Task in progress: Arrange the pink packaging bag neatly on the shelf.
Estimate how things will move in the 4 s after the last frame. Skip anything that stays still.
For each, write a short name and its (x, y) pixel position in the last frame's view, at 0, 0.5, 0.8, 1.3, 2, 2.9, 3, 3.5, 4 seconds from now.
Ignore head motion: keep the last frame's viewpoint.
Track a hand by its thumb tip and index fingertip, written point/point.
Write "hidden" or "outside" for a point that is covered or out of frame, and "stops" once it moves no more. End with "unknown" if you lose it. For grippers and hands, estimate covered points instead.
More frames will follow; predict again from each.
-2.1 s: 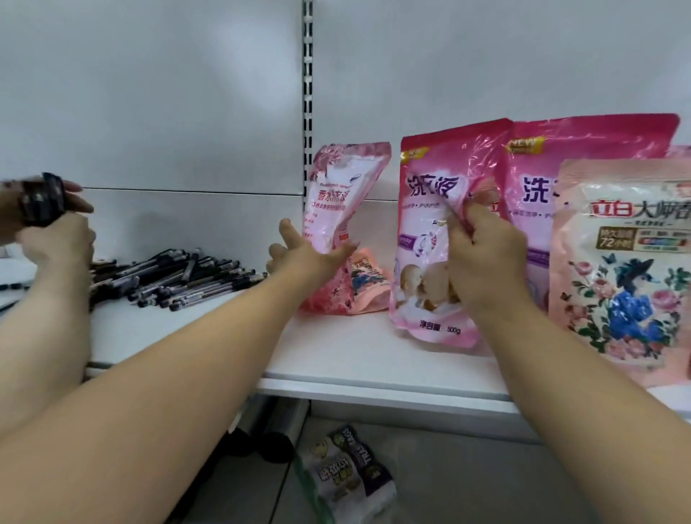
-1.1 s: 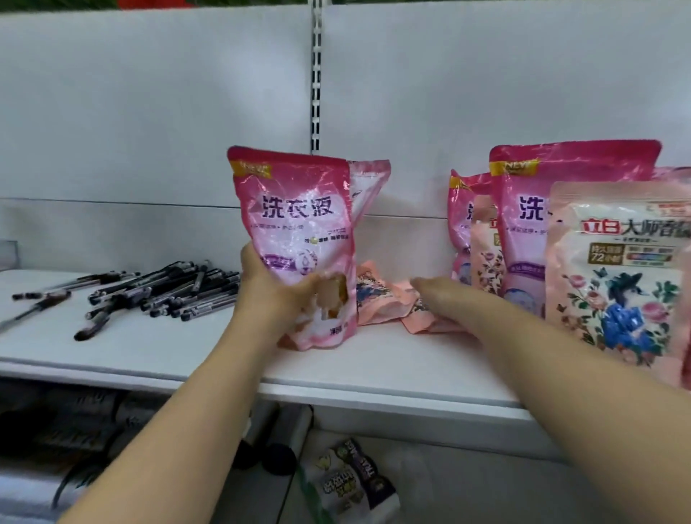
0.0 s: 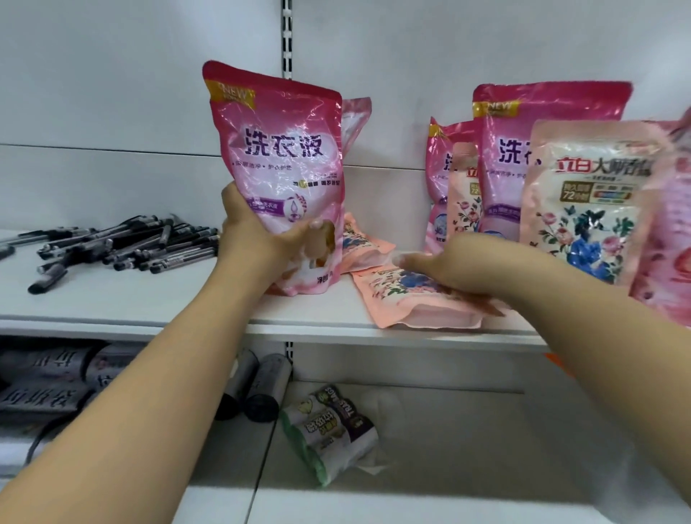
small peach floral pouch: (416, 295) (433, 200) (419, 177) (402, 202) (388, 196) (384, 195) (384, 195) (384, 195) hidden
small peach floral pouch: (362, 248) (362, 248) (362, 248) (362, 248) (362, 248) (362, 248) (359, 240) (375, 177) (384, 197)
left hand: (317, 210)/(250, 179) (327, 241)/(249, 173) (325, 238)/(248, 171) (326, 240)/(257, 176) (315, 246)/(269, 184) (308, 246)/(270, 187) (309, 246)/(273, 187) (309, 240)/(271, 190) (307, 240)/(268, 189)
right hand: (392, 253)/(438, 278) (414, 177)/(453, 155) (416, 158)/(439, 132) (391, 204)/(409, 198) (385, 199)/(389, 214) (345, 217)/(373, 230) (341, 226)/(368, 237) (369, 181)/(373, 174) (362, 250)/(371, 229)

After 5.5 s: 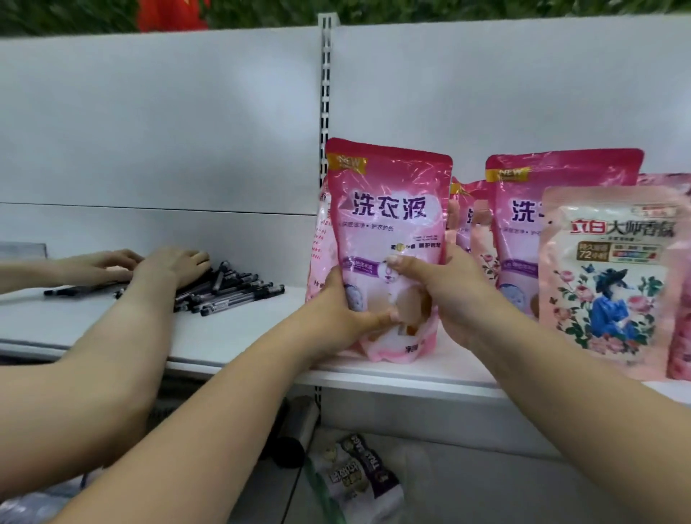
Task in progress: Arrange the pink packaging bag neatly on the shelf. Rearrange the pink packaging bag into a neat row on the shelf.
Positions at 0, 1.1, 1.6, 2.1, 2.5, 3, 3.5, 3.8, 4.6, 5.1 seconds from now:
magenta detergent pouch: (388, 248) (427, 251) (420, 247) (451, 224) hidden hidden hidden hidden hidden hidden
pale pink perfumed detergent pouch: (322, 248) (335, 243) (296, 220) (370, 247) (424, 243) (425, 240) (426, 240) (469, 248) hidden hidden
left hand: (402, 310)/(361, 261) (345, 219)/(326, 246) (288, 209)/(280, 227) (346, 225)/(341, 242) (405, 222)/(401, 235) (434, 316)/(399, 264) (434, 317)/(387, 290) (506, 327)/(468, 298) unknown
right hand: (384, 256)/(391, 241) (428, 248)/(442, 241) (417, 247)/(424, 246) (395, 217)/(407, 228) (424, 218)/(434, 214) (429, 283)/(418, 276) (437, 309)/(456, 275) outside/(674, 378) unknown

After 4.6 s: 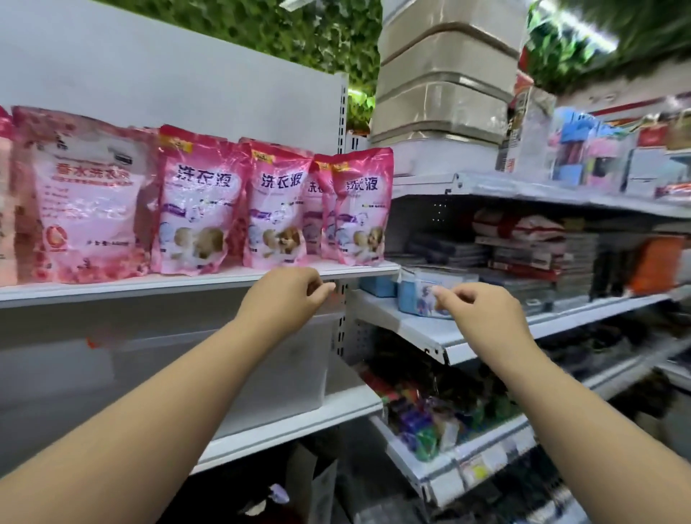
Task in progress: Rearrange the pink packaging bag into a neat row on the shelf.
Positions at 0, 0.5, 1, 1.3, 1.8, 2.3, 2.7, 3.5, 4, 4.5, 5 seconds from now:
magenta detergent pouch: (358, 207) (364, 205) (369, 204) (354, 206) (348, 208) (356, 207) (361, 207) (368, 207) (347, 207) (350, 204) (377, 206)
magenta detergent pouch: (317, 205) (317, 205) (364, 205) (352, 207) (362, 207) (382, 202) (382, 202) (382, 202) hidden hidden hidden
magenta detergent pouch: (276, 203) (276, 203) (276, 203) (276, 203) (276, 203) (276, 203) (276, 203) (276, 203) (281, 207) (294, 201) (265, 191)
pale pink perfumed detergent pouch: hidden hidden hidden hidden hidden hidden hidden hidden (306, 156) (306, 156) (314, 181)
left hand: (332, 278)/(315, 295) (367, 228)/(329, 212) (349, 226)/(345, 221) (336, 231)/(318, 220) (330, 228)/(304, 217) (336, 227)/(307, 218) (345, 225)/(310, 221) (358, 231)/(316, 214) (297, 226)/(256, 191) (327, 214)/(283, 190) (273, 210)/(251, 198)
right hand: (434, 278)/(441, 311) (394, 231)/(394, 241) (364, 213)/(360, 222) (343, 223)/(341, 218) (343, 222)/(327, 228) (343, 227)/(337, 228) (356, 211)/(351, 215) (352, 199)/(340, 197) (351, 205)/(351, 204) (351, 202)/(352, 205) (307, 182)/(303, 186)

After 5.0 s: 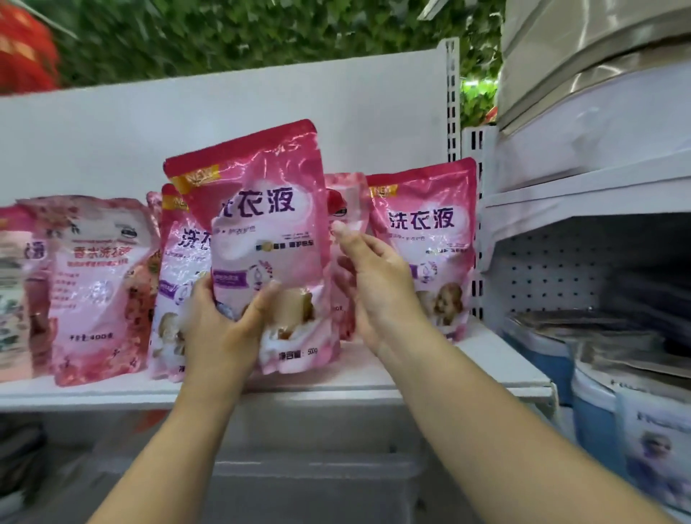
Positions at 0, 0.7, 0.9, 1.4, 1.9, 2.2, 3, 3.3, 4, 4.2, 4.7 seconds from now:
magenta detergent pouch: (268, 251) (265, 273) (265, 274) (269, 273) (299, 269) (306, 266) (299, 266) stops
pale pink perfumed detergent pouch: (345, 221) (346, 205) (412, 145) (464, 258) (472, 257) (470, 258) outside outside outside outside outside
left hand: (276, 281)/(241, 266) (273, 294)/(235, 277) (273, 294)/(228, 274) (280, 293)/(235, 276) (325, 306)/(252, 278) (331, 300)/(251, 265) outside outside outside outside outside
right hand: (330, 226)/(327, 234) (380, 172)/(377, 215) (464, 112)/(444, 137) (508, 211)/(493, 224) (466, 278)/(456, 272) (468, 272)/(457, 270) outside outside outside outside outside

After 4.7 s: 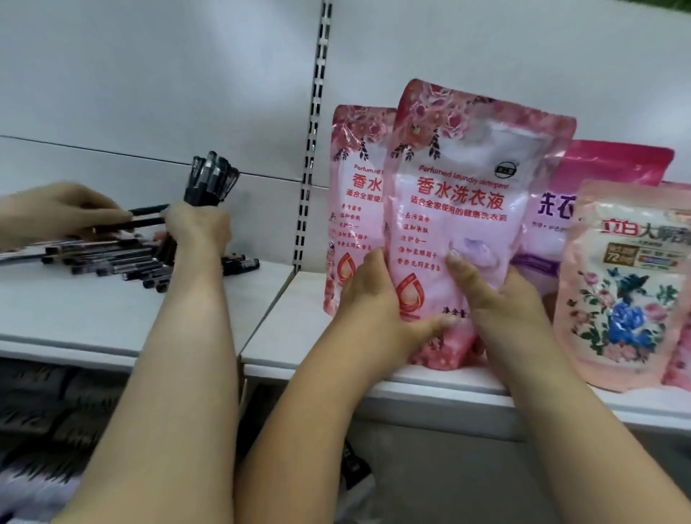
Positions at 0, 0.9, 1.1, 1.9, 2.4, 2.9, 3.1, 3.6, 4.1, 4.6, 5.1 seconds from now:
pale pink perfumed detergent pouch: (459, 225) (435, 233) stops
left hand: (456, 313)/(395, 243) outside outside outside outside outside outside outside outside outside outside
right hand: (446, 255)/(436, 257) outside outside outside outside outside outside outside outside outside outside

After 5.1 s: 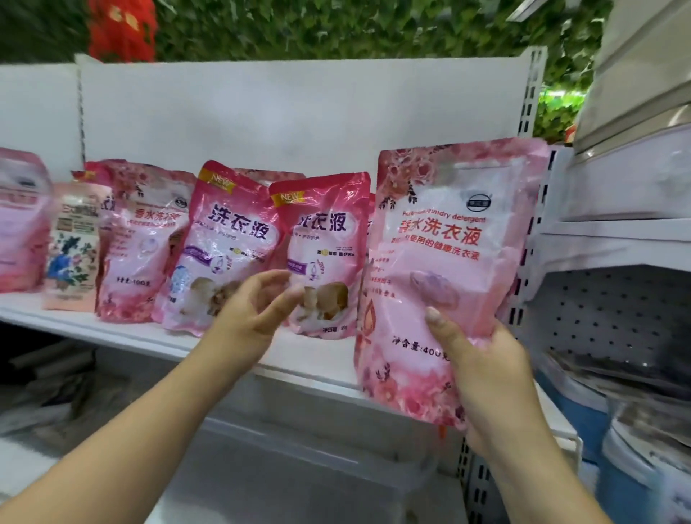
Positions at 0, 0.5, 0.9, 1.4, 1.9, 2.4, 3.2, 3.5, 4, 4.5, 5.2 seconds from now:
magenta detergent pouch: (324, 254) (324, 254) (324, 254) (324, 254) (324, 254) (324, 254) (324, 254) (324, 254) (324, 254) (317, 252) (297, 258)
pale pink perfumed detergent pouch: (445, 279) (135, 272) outside (47, 211) (61, 220) (49, 217) (66, 218) (66, 218) (66, 218) hidden hidden
left hand: (324, 288)/(302, 275) (3, 352)/(60, 302) outside outside outside/(7, 227) outside outside outside/(48, 352) (198, 265)/(201, 229) (296, 234)/(275, 208) (286, 258)/(283, 235)
right hand: (425, 307)/(434, 304) (4, 299)/(130, 263) outside outside/(50, 195) outside/(42, 222) outside/(37, 230) (19, 271)/(43, 270) (110, 318)/(163, 319) (284, 291)/(321, 288) (307, 279)/(314, 281) (356, 258)/(358, 263)

